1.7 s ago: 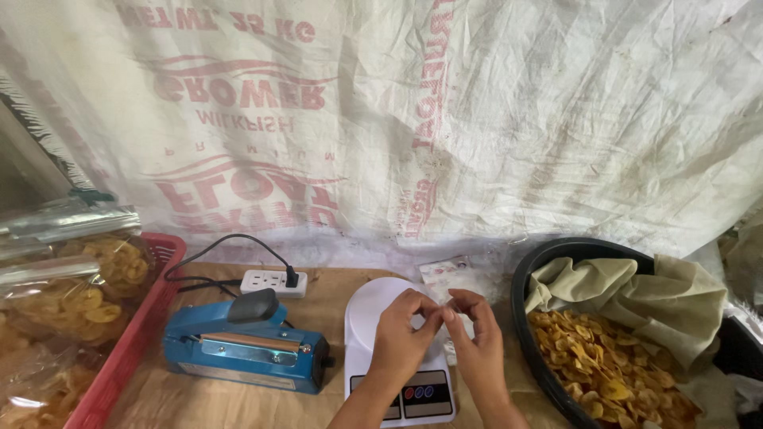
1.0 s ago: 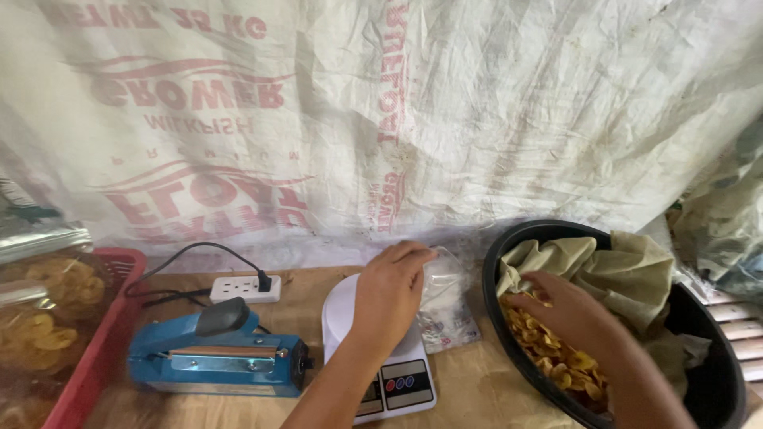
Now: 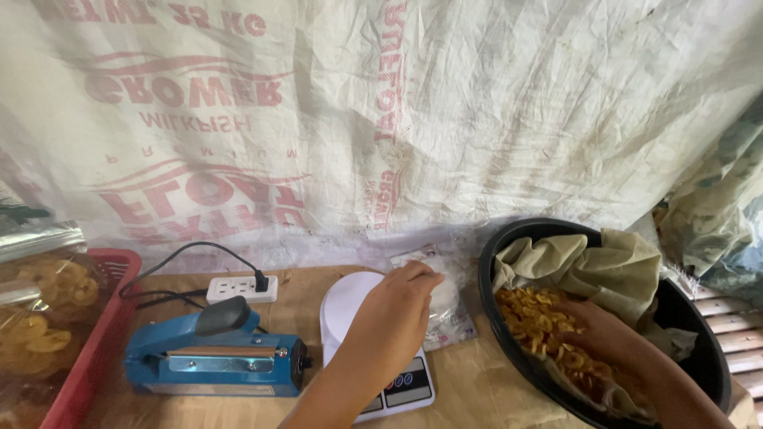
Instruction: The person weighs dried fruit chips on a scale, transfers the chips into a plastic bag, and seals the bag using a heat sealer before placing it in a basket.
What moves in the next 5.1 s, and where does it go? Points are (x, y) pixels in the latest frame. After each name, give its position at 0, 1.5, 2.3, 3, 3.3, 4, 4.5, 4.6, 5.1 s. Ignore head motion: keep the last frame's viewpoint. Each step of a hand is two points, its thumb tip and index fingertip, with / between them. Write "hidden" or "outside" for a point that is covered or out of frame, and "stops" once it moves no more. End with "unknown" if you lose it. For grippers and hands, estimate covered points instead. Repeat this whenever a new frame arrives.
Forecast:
small clear plastic bag: (441, 300) (434, 299) (438, 298) (433, 300) (435, 298) (435, 297) (430, 289) stops
handful of yellow banana chips: hidden hidden (452, 261) (439, 263) (442, 272) (438, 273) hidden hidden hidden
single yellow banana chip: hidden hidden hidden hidden hidden (470, 359) (470, 359) (470, 359) (453, 333)
left hand: (425, 301)/(440, 280) (413, 305)/(433, 278) (446, 301)/(442, 269) (440, 291)/(430, 257) (439, 296)/(435, 260) (434, 298)/(432, 261) (431, 290)/(428, 252) (427, 288)/(424, 251) (423, 293)/(426, 264)
right hand: (551, 342)/(547, 305) (571, 340)/(568, 322) (440, 263)/(442, 244) (435, 265)/(434, 247) (441, 274)/(437, 257) (444, 275)/(437, 252) (462, 278)/(460, 264) (466, 324)/(459, 313) (465, 347)/(459, 327)

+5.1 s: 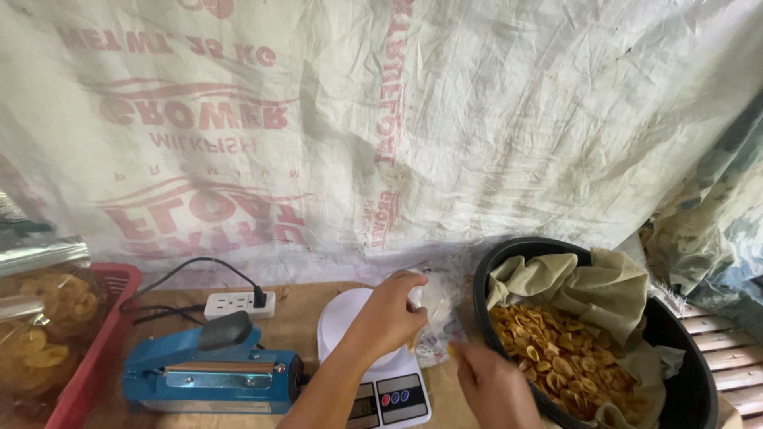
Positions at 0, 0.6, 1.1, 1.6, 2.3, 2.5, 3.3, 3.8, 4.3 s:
right hand: (464, 365)/(458, 345) (508, 326)/(515, 299) (557, 379)/(554, 340) (557, 345)/(554, 327) (560, 370)/(567, 338) (567, 394)/(569, 350) (557, 346)/(561, 330) (555, 369)/(552, 331) (537, 358)/(543, 321)

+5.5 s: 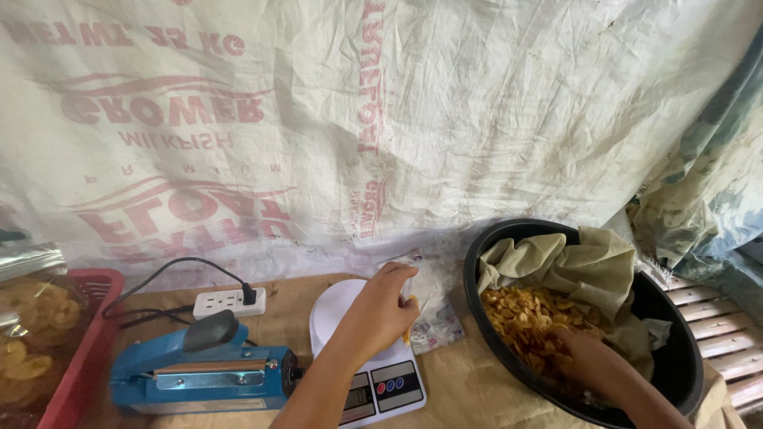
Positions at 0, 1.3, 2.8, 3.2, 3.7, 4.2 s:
handful of yellow banana chips: hidden hidden (560, 325) (530, 292) (426, 279) hidden
left hand: (415, 302)/(416, 272) (413, 304)/(416, 270) (412, 303)/(411, 265) (422, 307)/(422, 271) (420, 304)/(423, 273) (392, 299)/(410, 275)
right hand: (561, 362)/(551, 330) (416, 288)/(414, 266) (557, 336)/(550, 316) (523, 300)/(524, 280) (420, 283)/(416, 257) (436, 286)/(422, 280)

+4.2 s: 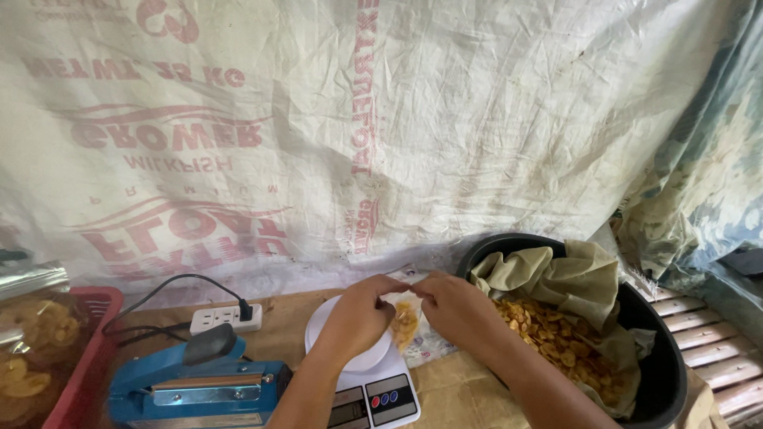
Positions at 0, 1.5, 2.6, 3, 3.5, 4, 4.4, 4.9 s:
small clear plastic bag: (404, 317) (352, 325) (346, 325) (344, 324) (342, 327) (343, 324) (354, 325) (367, 326)
left hand: (386, 310)/(404, 287) (343, 332)/(355, 326) (321, 326)/(335, 313) (324, 326)/(338, 312) (321, 332)/(336, 316) (349, 344)/(361, 339) (367, 360)/(365, 356) (328, 336)/(333, 327)
right hand: (429, 297)/(416, 292) (546, 344)/(533, 323) (531, 343)/(530, 333) (450, 360)/(442, 345) (389, 337)/(396, 327) (435, 347)/(428, 337) (409, 361)/(382, 339) (406, 334)/(415, 333)

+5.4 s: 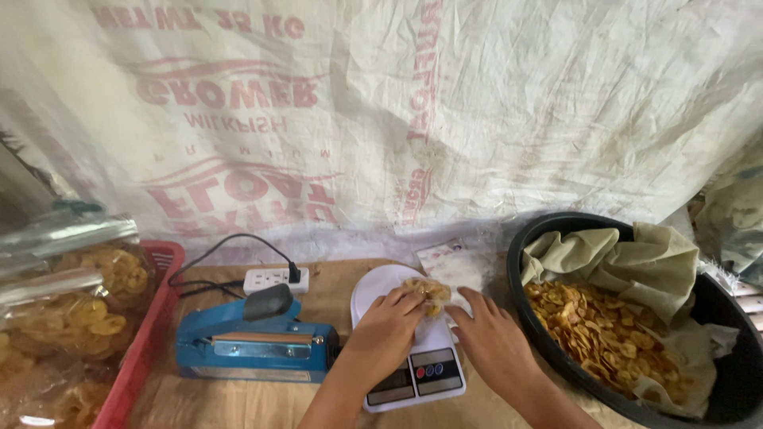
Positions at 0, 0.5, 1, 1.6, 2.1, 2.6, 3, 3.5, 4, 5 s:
small clear plastic bag: (426, 298) (424, 337) (427, 317) (415, 287) (411, 289) (393, 289) (390, 290) (411, 298) (409, 308) (410, 310)
left hand: (408, 331)/(428, 307) (414, 330)/(396, 326) (415, 306)/(409, 304) (385, 281)/(384, 268) (384, 286)/(380, 274) (361, 275)/(367, 273) (358, 276)/(365, 273) (384, 280)/(391, 276) (382, 283)/(395, 282) (389, 285)/(398, 286)
right hand: (454, 336)/(452, 316) (448, 330)/(460, 322) (451, 305)/(456, 277) (441, 268)/(434, 264) (436, 273)/(427, 271) (423, 286)/(415, 283) (439, 278)/(427, 270) (437, 277)/(421, 277) (440, 279)/(426, 277) (439, 284)/(428, 279)

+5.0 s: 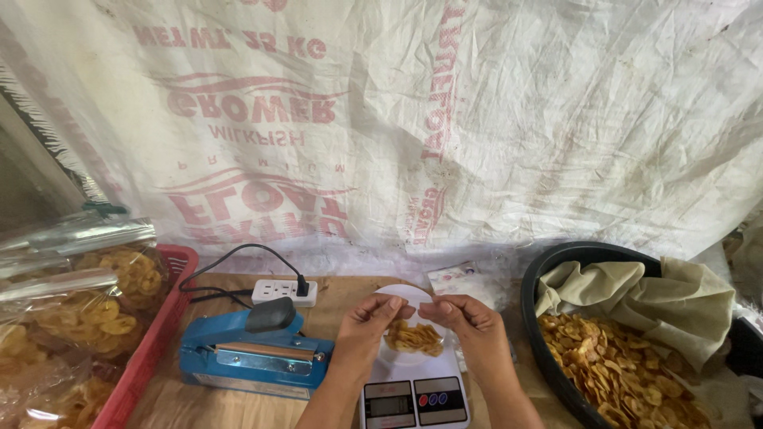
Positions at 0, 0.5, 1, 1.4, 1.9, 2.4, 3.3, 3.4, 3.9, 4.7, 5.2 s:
small clear plastic bag: (415, 329) (409, 334) (424, 325) (425, 332) (409, 335) (305, 348) (247, 367) (250, 367) (251, 365) (249, 365) (264, 365)
left hand: (395, 302)/(405, 303) (388, 299)/(396, 292) (401, 305)/(411, 308) (402, 303)/(413, 306) (390, 303)/(397, 305) (288, 407)/(284, 383) (258, 369)/(249, 355) (261, 370)/(248, 357) (264, 370)/(242, 357) (267, 370)/(238, 358) (270, 369)/(239, 358)
right hand: (445, 304)/(435, 299) (447, 308)/(434, 302) (463, 301)/(450, 295) (455, 307)/(442, 304) (442, 308)/(425, 309) (323, 301)/(320, 297) (287, 376)/(259, 359) (291, 384)/(265, 362) (279, 377)/(254, 343) (270, 360)/(246, 348) (282, 337)/(262, 298)

